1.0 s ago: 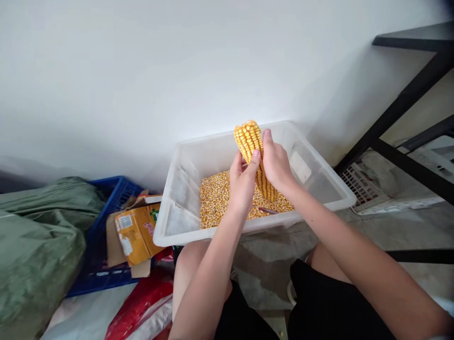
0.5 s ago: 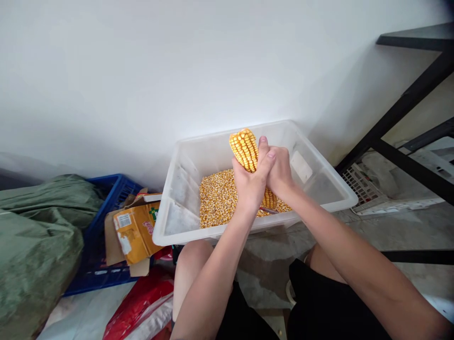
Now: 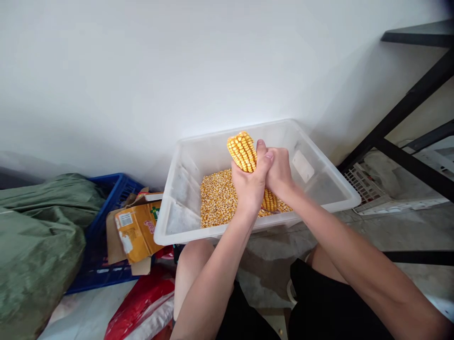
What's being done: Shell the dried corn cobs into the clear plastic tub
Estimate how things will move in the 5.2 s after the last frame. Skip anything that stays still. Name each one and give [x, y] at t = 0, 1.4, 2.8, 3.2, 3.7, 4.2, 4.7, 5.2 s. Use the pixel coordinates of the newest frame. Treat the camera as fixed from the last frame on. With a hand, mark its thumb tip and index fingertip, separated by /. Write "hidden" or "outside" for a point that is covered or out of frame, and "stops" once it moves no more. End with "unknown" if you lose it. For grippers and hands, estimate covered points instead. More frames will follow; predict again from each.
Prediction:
dried yellow corn cob: [253, 171] [252, 175] [254, 171] [252, 174] [249, 175] [248, 177] [248, 177] [243, 174]
left hand: [273, 154]/[261, 151] [249, 148]/[249, 152] [250, 146]/[250, 146] [261, 150]/[254, 155] [260, 151]/[251, 156] [257, 150]/[250, 154] [257, 151]/[246, 156] [251, 150]/[238, 155]
right hand: [253, 144]/[261, 169] [261, 139]/[262, 159] [252, 142]/[246, 165] [245, 148]/[247, 170] [240, 153]/[243, 174] [243, 152]/[247, 175] [247, 149]/[253, 172] [247, 151]/[244, 163]

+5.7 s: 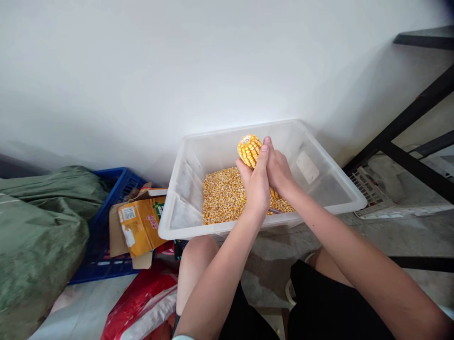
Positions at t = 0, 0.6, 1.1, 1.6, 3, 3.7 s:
dried yellow corn cob: [260, 170] [257, 174] [250, 171] [246, 170] [212, 165] [204, 163]
left hand: [267, 148]/[256, 153] [267, 150]/[261, 156] [230, 142]/[239, 146] [230, 141]/[236, 147] [177, 148]/[187, 148] [161, 150]/[180, 156]
right hand: [261, 140]/[259, 167] [260, 140]/[254, 165] [263, 138]/[256, 163] [245, 152]/[244, 169] [253, 180]/[254, 173] [272, 154]/[272, 162]

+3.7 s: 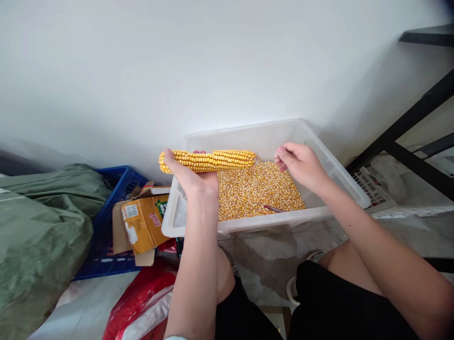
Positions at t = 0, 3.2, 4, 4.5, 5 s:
dried yellow corn cob: [207, 161] [210, 147] [270, 170] [267, 174] [267, 174]
left hand: [166, 148]/[183, 153] [178, 111]/[188, 121] [269, 142]/[270, 151] [273, 146]/[268, 157] [279, 148]/[268, 155]
right hand: [275, 152]/[275, 160] [217, 333]/outside [266, 137]/[269, 166] [264, 135]/[272, 163] [263, 136]/[271, 162]

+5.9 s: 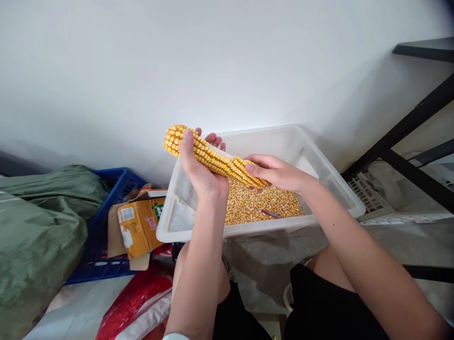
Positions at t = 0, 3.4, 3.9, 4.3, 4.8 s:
dried yellow corn cob: [216, 160] [235, 159] [216, 163] [219, 166] [211, 165]
small screwdriver with red and black handle: [271, 213] [271, 213] [271, 213] [269, 217] [251, 160]
left hand: [185, 133]/[199, 131] [257, 149]/[236, 149] [220, 147]/[213, 148] [214, 142]/[217, 144] [217, 147]/[214, 148]
right hand: [246, 167]/[238, 170] [256, 154]/[257, 162] [266, 221]/[268, 215] [266, 216]/[267, 213] [259, 160]/[251, 166]

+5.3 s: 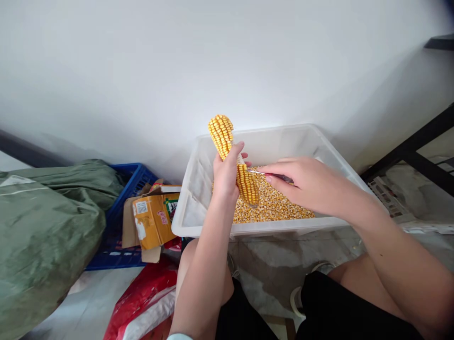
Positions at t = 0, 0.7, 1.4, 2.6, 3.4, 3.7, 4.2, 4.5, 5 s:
dried yellow corn cob: [234, 160] [239, 158] [242, 158] [242, 164] [242, 166] [247, 170] [251, 167] [245, 164] [238, 163]
small screwdriver with red and black handle: [270, 175] [274, 181] [268, 183] [268, 181] [275, 180] [276, 165] [270, 163] [282, 156] [288, 183]
left hand: [246, 143]/[237, 146] [256, 144]/[245, 147] [257, 139]/[249, 146] [250, 143]/[244, 150] [247, 141]/[245, 149] [251, 144]/[253, 152] [255, 144]/[258, 152] [251, 142]/[249, 147] [242, 139]/[239, 146]
right hand: [272, 178]/[263, 184] [275, 183]/[292, 199] [277, 195]/[284, 207] [271, 185]/[281, 199] [270, 181]/[269, 193] [265, 175]/[267, 174] [260, 171]/[262, 176] [267, 163]/[269, 169] [280, 189]/[282, 199]

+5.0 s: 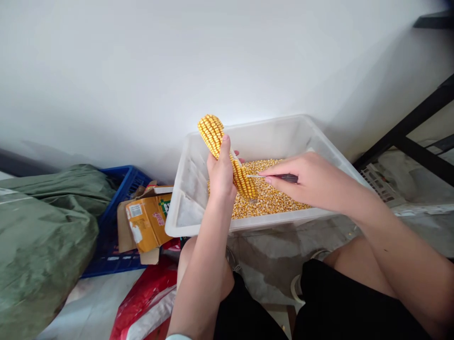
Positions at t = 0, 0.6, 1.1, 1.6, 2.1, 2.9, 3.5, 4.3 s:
small screwdriver with red and black handle: [274, 177] [273, 181] [271, 182] [265, 185] [254, 185] [256, 180] stops
left hand: [229, 134]/[229, 141] [232, 133]/[229, 140] [236, 135]/[234, 141] [232, 135]/[231, 143] [233, 137]/[231, 143] [221, 136]/[221, 147] [223, 137]/[225, 148] [238, 139]/[228, 148]
right hand: [270, 183]/[273, 193] [269, 184]/[285, 198] [270, 185]/[284, 199] [267, 188]/[284, 199] [265, 193]/[269, 205] [261, 188]/[264, 201] [258, 183]/[258, 194] [260, 180]/[258, 191]

